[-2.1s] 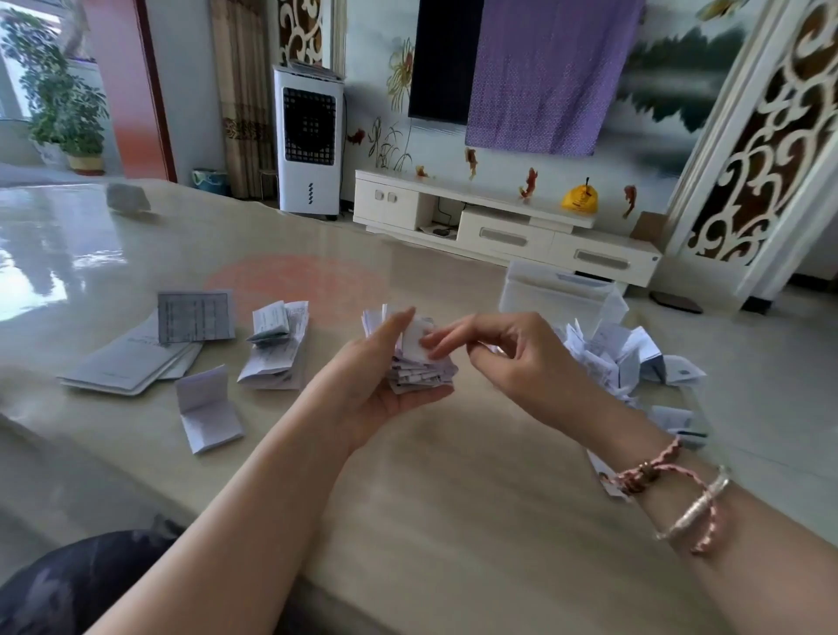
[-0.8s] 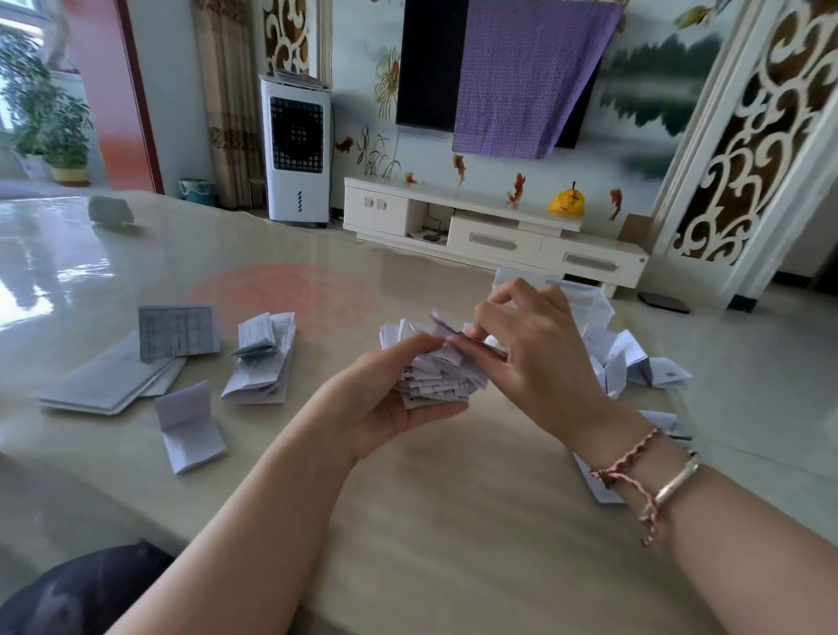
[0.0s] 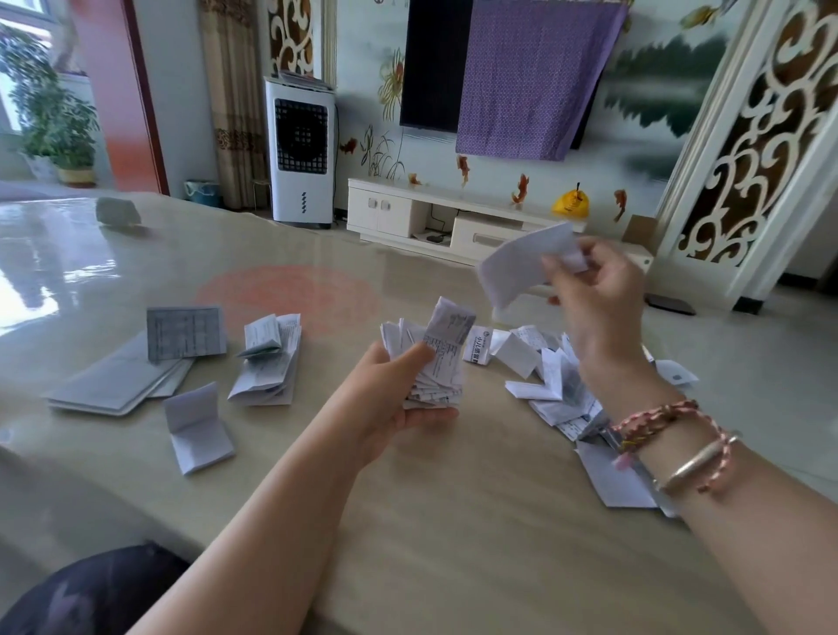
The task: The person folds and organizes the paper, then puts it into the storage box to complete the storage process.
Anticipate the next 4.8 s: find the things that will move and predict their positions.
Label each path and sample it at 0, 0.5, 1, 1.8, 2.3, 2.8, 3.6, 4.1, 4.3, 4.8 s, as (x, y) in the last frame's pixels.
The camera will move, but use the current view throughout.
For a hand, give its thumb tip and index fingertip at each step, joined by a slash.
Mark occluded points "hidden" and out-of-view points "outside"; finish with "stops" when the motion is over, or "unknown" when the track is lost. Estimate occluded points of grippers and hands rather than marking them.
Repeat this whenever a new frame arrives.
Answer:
stack of folded paper leaflets: (431, 364) (419, 364) (441, 368) (455, 375) (446, 369) (437, 366) (438, 363) (447, 368) (446, 367) (440, 367)
plain white folded paper: (526, 262) (430, 344) (454, 358) (456, 358) hidden hidden hidden hidden hidden hidden
leaflet with blue stripe: hidden hidden hidden (519, 369) (448, 299) (441, 293) (498, 357) (492, 404) stops
small white folded slip: hidden hidden (536, 390) (482, 317) (471, 326) (464, 346) (467, 311) (476, 319) (515, 303) (460, 345)
left hand: (436, 352)/(439, 345) (421, 315)/(448, 340) (443, 352)/(454, 352) (455, 359)/(465, 360) (454, 333)/(479, 341) (456, 351)/(475, 347) (451, 351)/(473, 342) (460, 362)/(470, 352) (456, 364)/(466, 352) (446, 354)/(471, 354)
right hand: (545, 256)/(548, 256) (450, 361)/(419, 335) (541, 359)/(584, 364) (482, 326)/(475, 324) (457, 329)/(462, 322) (460, 365)/(443, 310) (450, 348)/(459, 309) (477, 321)/(483, 315) (539, 291)/(536, 282) (472, 350)/(451, 332)

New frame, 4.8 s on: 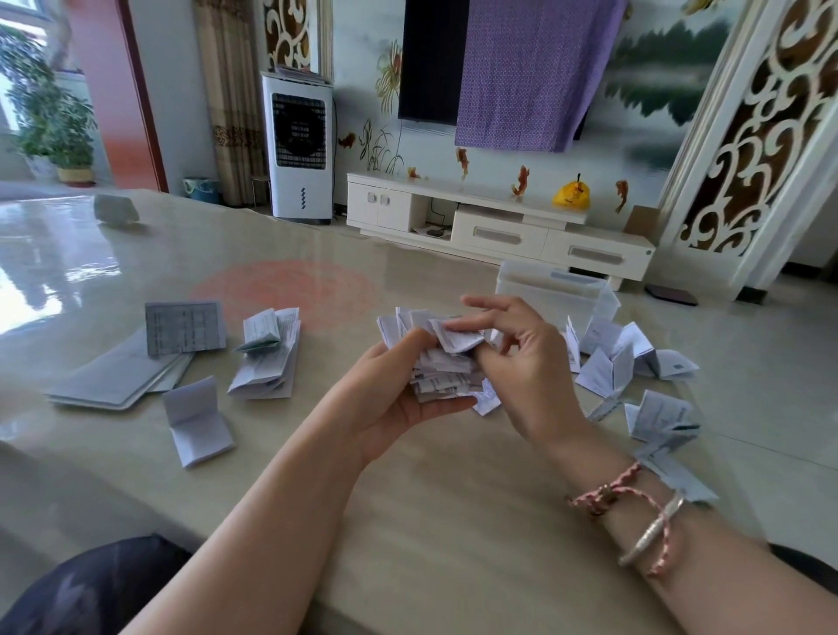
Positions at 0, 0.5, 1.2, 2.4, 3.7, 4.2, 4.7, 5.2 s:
stack of folded paper leaflets: (437, 359) (440, 354) (452, 347) (379, 348) (388, 341) (441, 360) (447, 340) (516, 231)
leaflet with blue stripe: (487, 394) (487, 394) (487, 394) (458, 367) (476, 367) (457, 342) (452, 329) hidden
small white folded slip: (457, 336) (436, 337) hidden hidden hidden hidden hidden hidden
left hand: (443, 345)/(468, 345) (441, 336)/(458, 339) (471, 348)/(464, 324) (396, 338)/(393, 333) (404, 329)/(403, 324) (449, 349)/(469, 330) (436, 314)/(456, 317) (513, 200)/(498, 228)
right hand: (469, 341)/(447, 323) (487, 321)/(465, 292) (469, 328)/(455, 291) (490, 372)/(480, 366) (475, 352)/(469, 336) (451, 329)/(466, 324) (441, 301)/(449, 318) (511, 217)/(492, 224)

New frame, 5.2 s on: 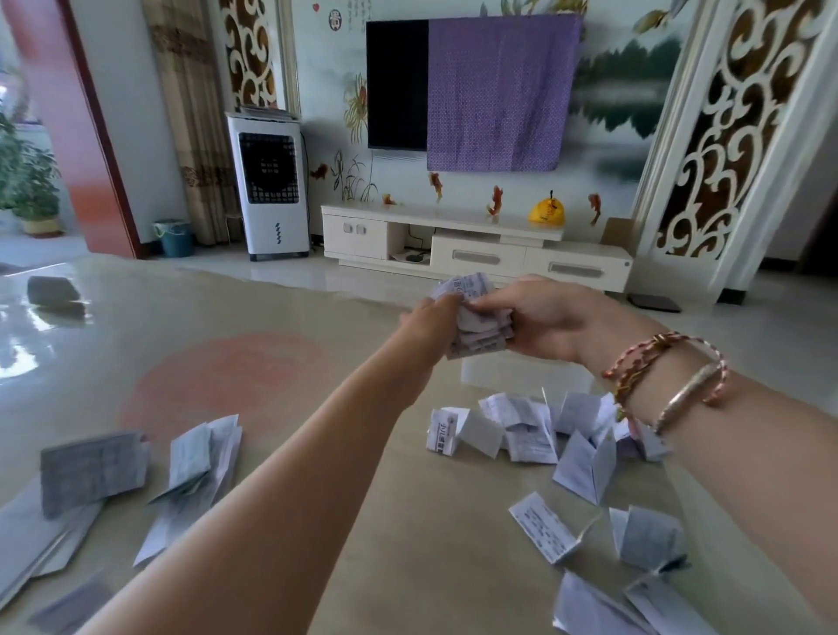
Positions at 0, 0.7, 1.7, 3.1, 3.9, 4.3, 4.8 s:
stack of folded paper leaflets: (473, 317) (501, 353) (545, 360) (545, 364) (542, 367) (553, 361) (540, 357)
small folded printed slip: hidden hidden hidden hidden hidden (494, 357) (488, 327)
left hand: (465, 284)/(457, 303) (470, 339)/(485, 337) (530, 335)/(521, 345) (514, 306)/(527, 311) (492, 352)/(498, 352) (500, 345)/(499, 339) (474, 327)/(475, 317)
right hand: (464, 306)/(446, 310) (492, 349)/(516, 327) (569, 333)/(569, 350) (569, 319)/(554, 325) (521, 349)/(513, 358) (515, 346)/(509, 329) (509, 335)/(501, 343)

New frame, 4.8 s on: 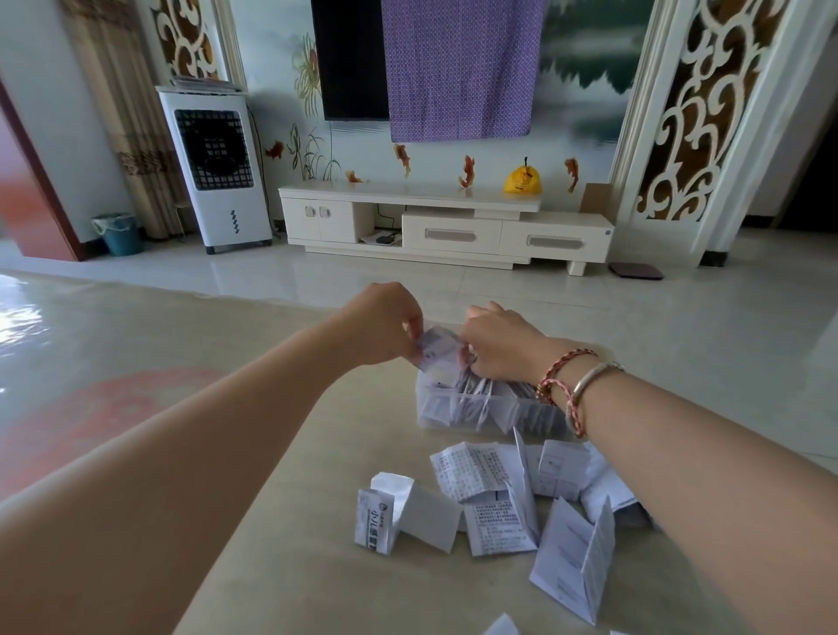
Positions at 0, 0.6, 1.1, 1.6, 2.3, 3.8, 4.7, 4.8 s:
stack of folded paper leaflets: (500, 402) (500, 402) (500, 402) (500, 402) (520, 401) (528, 405) (530, 414) (530, 414)
small folded printed slip: (439, 354) (390, 339) (405, 355) (365, 334) (437, 359) hidden hidden hidden
small blank folded slip: hidden (472, 289) (430, 375) (379, 354) hidden hidden hidden hidden
left hand: (421, 354)/(421, 341) (389, 357)/(360, 319) (421, 406)/(410, 365) (363, 356)/(367, 349) (424, 338)/(424, 326) (443, 372)/(444, 377) (449, 373)/(450, 372) (437, 363)/(445, 373)
right hand: (470, 356)/(460, 366) (474, 303)/(485, 280) (429, 391)/(428, 376) (451, 350)/(436, 350) (488, 366)/(484, 368) (474, 377)/(471, 386) (455, 370)/(461, 360) (451, 371)/(456, 352)

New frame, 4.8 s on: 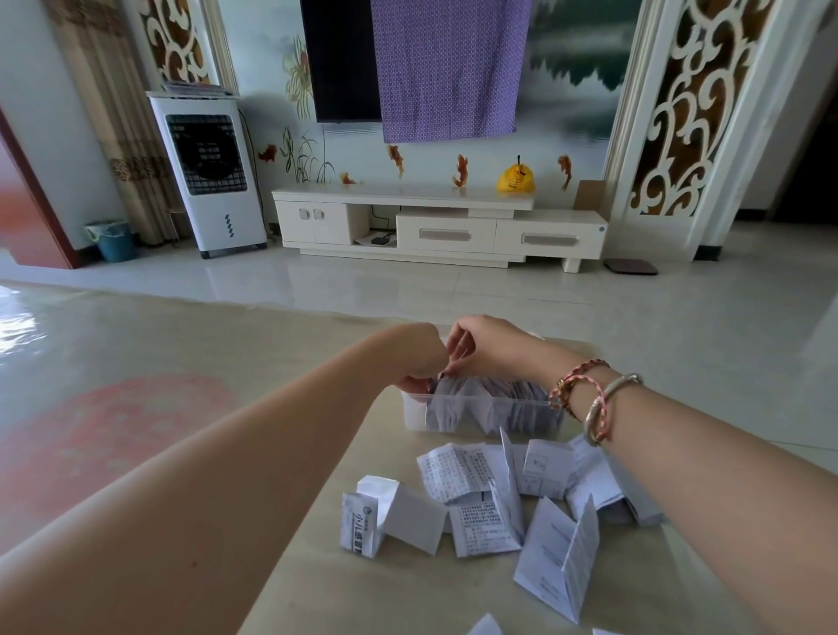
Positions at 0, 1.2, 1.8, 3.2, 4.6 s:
folded leaflet with dense text: (454, 471) (454, 471) (454, 471) (357, 465) (260, 451)
blank off-white folded paper: (414, 518) (414, 518) (414, 518) (414, 518) (283, 471)
left hand: (424, 365)/(432, 375) (411, 350)/(420, 368) (375, 372)/(391, 378) (349, 469)/(344, 456) (274, 475)/(265, 439)
right hand: (439, 372)/(444, 353) (450, 342)/(433, 359) (461, 389)/(447, 381) (416, 444)/(407, 423) (272, 461)/(283, 447)

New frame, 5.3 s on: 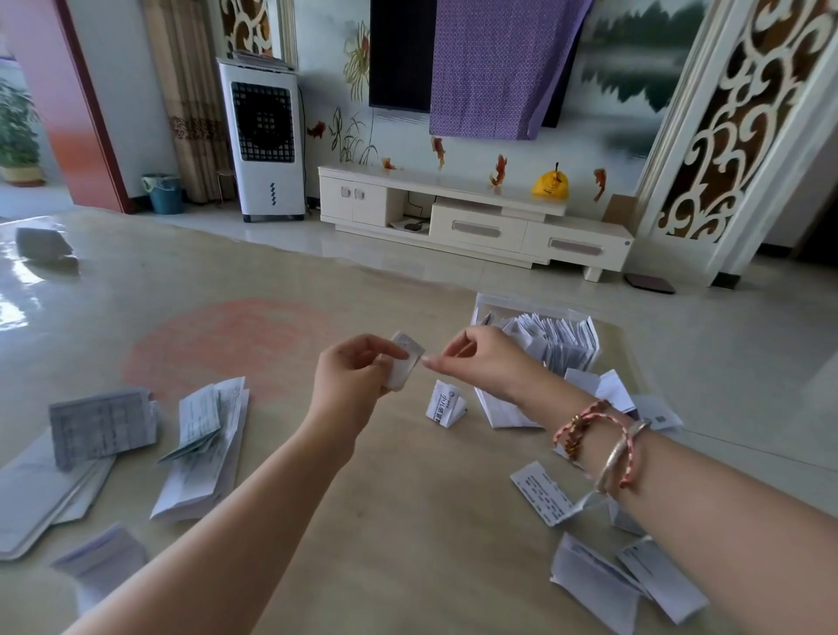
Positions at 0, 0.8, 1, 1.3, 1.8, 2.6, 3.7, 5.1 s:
folded leaflet with bold black characters: (444, 403) (436, 361) (440, 373) (432, 383) hidden hidden hidden hidden
white folded instruction leaflet: (505, 410) (505, 410) (500, 407) (484, 379) (436, 367) (444, 389) (497, 375) (523, 383)
small square folded leaflet: hidden hidden hidden hidden hidden hidden (546, 332) (526, 358)
left hand: (382, 366)/(400, 356) (424, 353)/(430, 347) (426, 363)/(432, 353) (413, 375)/(439, 370) (426, 376)/(428, 357) (436, 367)/(447, 380) (495, 358)/(512, 370) (532, 346)/(530, 364)
right hand: (418, 361)/(444, 363) (480, 385)/(480, 354) (512, 419)/(491, 394) (498, 361)/(495, 375) (478, 365)/(464, 348) (494, 361)/(496, 378) (565, 333)/(570, 328) (532, 345)/(528, 331)

